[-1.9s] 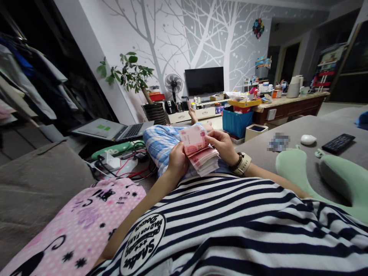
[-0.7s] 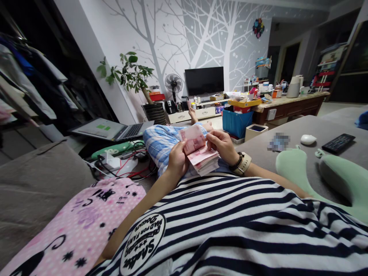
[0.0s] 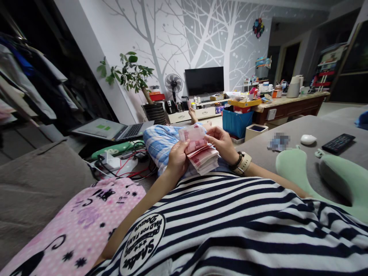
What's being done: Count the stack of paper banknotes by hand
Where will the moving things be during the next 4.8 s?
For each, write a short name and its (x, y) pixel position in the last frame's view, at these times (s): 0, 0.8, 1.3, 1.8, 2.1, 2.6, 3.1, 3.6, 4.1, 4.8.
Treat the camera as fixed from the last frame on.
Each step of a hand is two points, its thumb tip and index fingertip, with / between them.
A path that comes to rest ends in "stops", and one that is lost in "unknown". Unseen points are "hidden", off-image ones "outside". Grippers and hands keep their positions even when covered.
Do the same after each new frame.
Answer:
left hand: (191, 139)/(188, 135) (190, 136)/(189, 138) (185, 133)/(190, 132) unknown
right hand: (199, 136)/(207, 136) (198, 135)/(208, 142) (199, 137)/(207, 143) (199, 137)/(206, 142) (199, 138)/(206, 142) (201, 134)/(209, 144) (197, 140)/(206, 142) (197, 138)/(206, 137) (195, 139)/(205, 143) (198, 137)/(205, 143)

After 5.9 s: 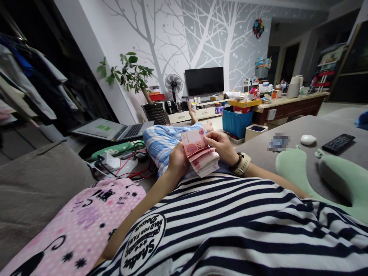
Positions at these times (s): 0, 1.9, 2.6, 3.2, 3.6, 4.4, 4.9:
right hand: (198, 137)/(206, 143) (198, 137)/(205, 143) (197, 138)/(205, 143) (198, 138)/(205, 143) (198, 137)/(205, 143) (203, 132)/(208, 148) (198, 150)/(193, 145)

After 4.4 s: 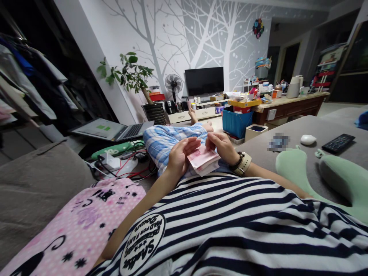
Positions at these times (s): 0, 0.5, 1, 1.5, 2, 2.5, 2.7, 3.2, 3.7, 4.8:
stack of paper banknotes: (202, 158) (194, 151) (201, 136) (196, 138) (188, 148) (169, 141) (171, 144) (180, 152) (181, 152) (182, 149)
left hand: (188, 139)/(192, 140) (186, 132)/(190, 128) (186, 134)/(193, 132) (197, 140)/(190, 135) (194, 151)/(185, 125) (163, 133)/(158, 111) (159, 132)/(158, 115) (173, 137)/(178, 124) (175, 139)/(180, 123) (178, 143)/(177, 116)
right hand: (203, 132)/(208, 147) (198, 150)/(193, 144) (197, 139)/(196, 132) (191, 145)/(191, 134) (187, 150)/(187, 148) (177, 151)/(180, 143) (182, 161)/(181, 146) (186, 167)/(185, 161) (186, 168)/(186, 158) (173, 150)/(181, 151)

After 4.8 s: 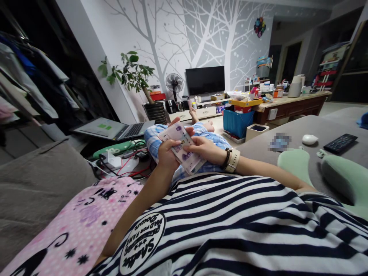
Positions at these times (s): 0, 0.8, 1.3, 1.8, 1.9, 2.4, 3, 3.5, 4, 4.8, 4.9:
stack of paper banknotes: (182, 148) (166, 142) (168, 143) (176, 145) (180, 147) (188, 133) (199, 139) (198, 139) (192, 136) stops
left hand: (179, 142)/(178, 115) (160, 134)/(145, 118) (163, 132)/(151, 117) (175, 141)/(168, 115) (180, 144)/(177, 118) (186, 130)/(183, 126) (202, 137)/(202, 142) (196, 140)/(197, 141) (191, 138)/(191, 133) (185, 136)/(189, 133) (185, 137)/(189, 133)
right hand: (174, 148)/(181, 150) (185, 158)/(184, 145) (183, 162)/(188, 147) (179, 148)/(183, 141) (176, 146)/(179, 144) (187, 135)/(185, 133) (198, 126)/(198, 137) (194, 124)/(196, 135) (194, 128)/(206, 133) (193, 132)/(202, 137) (194, 132)/(201, 137)

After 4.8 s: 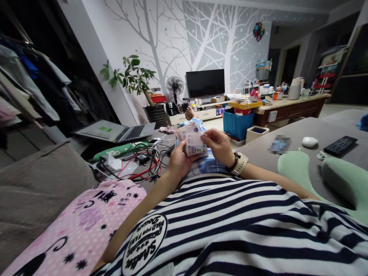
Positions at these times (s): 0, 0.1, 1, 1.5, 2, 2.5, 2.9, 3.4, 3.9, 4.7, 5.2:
stack of paper banknotes: (192, 140) (192, 140) (192, 140) (196, 149) stops
left hand: (186, 139)/(190, 136) (187, 140)/(190, 136) (187, 140)/(190, 134) (194, 142)/(194, 135) (190, 139)/(193, 135) (192, 139)/(192, 137) (191, 137)/(193, 135) (193, 141)/(192, 133) (190, 137)/(192, 132) (193, 139)/(196, 132) (194, 138)/(196, 132)
right hand: (195, 135)/(204, 140) (195, 136)/(202, 140) (198, 138)/(200, 145) (198, 135)/(208, 142) (198, 137)/(208, 146) (197, 138)/(204, 145) (199, 135)/(206, 145) (200, 133)/(208, 142) (196, 136)/(210, 144) (197, 135)/(206, 144) (199, 135)/(206, 145)

